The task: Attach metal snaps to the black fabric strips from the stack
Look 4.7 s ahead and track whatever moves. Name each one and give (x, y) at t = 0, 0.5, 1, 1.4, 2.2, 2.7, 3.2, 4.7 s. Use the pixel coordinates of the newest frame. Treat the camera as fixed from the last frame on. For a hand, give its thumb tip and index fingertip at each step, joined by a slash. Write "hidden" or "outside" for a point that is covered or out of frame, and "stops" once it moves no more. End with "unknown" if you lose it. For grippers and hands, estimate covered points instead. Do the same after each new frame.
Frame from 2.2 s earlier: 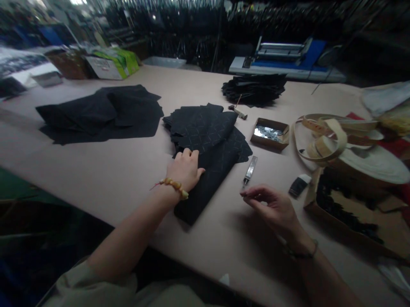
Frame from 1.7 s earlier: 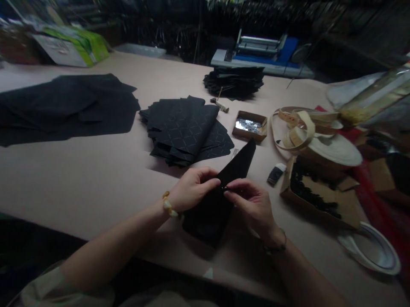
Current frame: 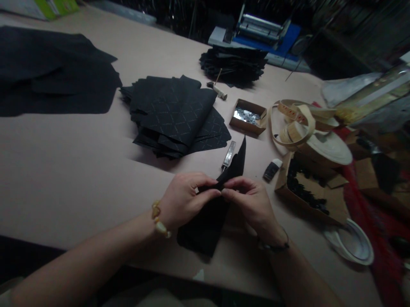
black fabric strip: (211, 213) (230, 179) (228, 178) (223, 170) (222, 176) (217, 180) stops
left hand: (219, 191)/(220, 189) (216, 200)/(224, 193) (215, 205)/(222, 201) (217, 196)/(224, 188) (215, 205)/(222, 200) (212, 213)/(217, 211) stops
right hand: (220, 189)/(223, 184) (235, 194)/(227, 202) (237, 194)/(228, 201) (235, 194)/(230, 202) (238, 206)/(227, 209) (234, 211)/(226, 214) stops

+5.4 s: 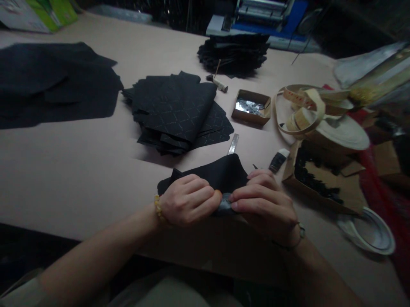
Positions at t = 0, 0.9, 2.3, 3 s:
left hand: (216, 203)/(220, 198) (219, 209)/(217, 206) (218, 220)/(223, 209) (215, 208)/(218, 205)
right hand: (237, 207)/(234, 210) (232, 219)/(238, 225) (236, 217)/(240, 220) (236, 210)/(238, 215)

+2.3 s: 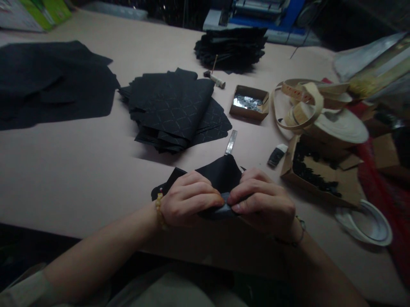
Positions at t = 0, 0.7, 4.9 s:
black fabric strip: (218, 178) (215, 173) (53, 165)
left hand: (215, 215)/(221, 204) (213, 203)/(216, 200) outside/(41, 238)

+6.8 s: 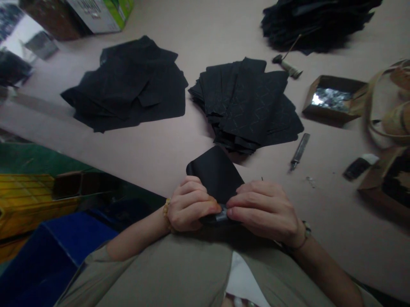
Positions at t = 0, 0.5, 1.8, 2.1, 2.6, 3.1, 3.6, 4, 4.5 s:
black fabric strip: (217, 177) hidden hidden hidden (199, 155) hidden hidden (216, 190) (219, 191)
left hand: (213, 216)/(218, 210) (214, 222)/(222, 215) (215, 220)/(216, 211) (214, 191)/(217, 192) (190, 120)/(185, 130) (207, 210)/(193, 207) (199, 195)/(201, 195) (209, 157)/(213, 146) (220, 178)/(225, 164)
right hand: (236, 216)/(230, 216) (240, 228)/(234, 228) (234, 213)/(233, 217) (226, 188)/(225, 194) (265, 150)/(271, 121) (232, 196)/(260, 203) (244, 197)/(234, 195) (238, 164)/(235, 149) (231, 166)/(231, 155)

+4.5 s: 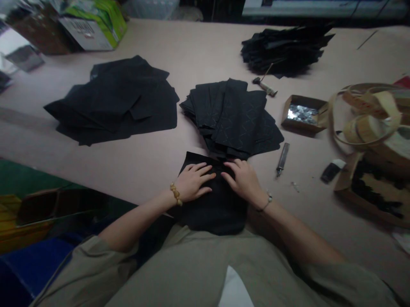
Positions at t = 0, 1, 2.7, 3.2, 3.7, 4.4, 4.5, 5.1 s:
black fabric strip: (213, 200) (216, 212) (90, 99) stops
black fabric strip: (240, 119) (240, 119) (244, 125) hidden hidden (227, 183) (229, 184) (230, 184)
small dark metal snap: hidden hidden hidden hidden (272, 181) (232, 199) (233, 201) (237, 198)
left hand: (213, 187)/(217, 173) (212, 198)/(210, 198) (236, 124)/(230, 120) unknown
right hand: (223, 174)/(222, 164) (216, 190)/(216, 177) (370, 181)/(371, 179) (389, 177)/(383, 179) (275, 184)/(270, 174) (233, 202)/(235, 198) (234, 202)/(236, 199) (237, 200)/(241, 198)

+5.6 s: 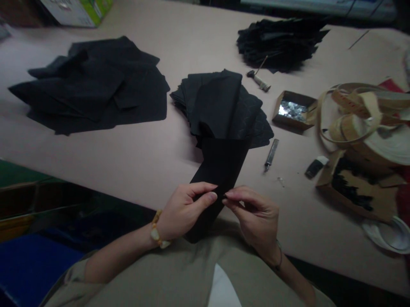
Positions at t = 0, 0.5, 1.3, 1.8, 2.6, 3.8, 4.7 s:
black fabric strip: (217, 177) (217, 177) (223, 173) (229, 184) (225, 193) (217, 197) (211, 203)
left hand: (218, 193)/(226, 191) (219, 199)/(222, 197) (211, 208)/(221, 203) (210, 215)/(219, 209) (206, 230)/(212, 225) (203, 231)/(197, 231) (212, 188)/(202, 191)
right hand: (223, 200)/(226, 197) (222, 202)/(224, 202) (221, 202)/(242, 179) (234, 216)/(224, 219) (232, 229)/(223, 233) (228, 229)/(217, 237) (223, 187)/(220, 187)

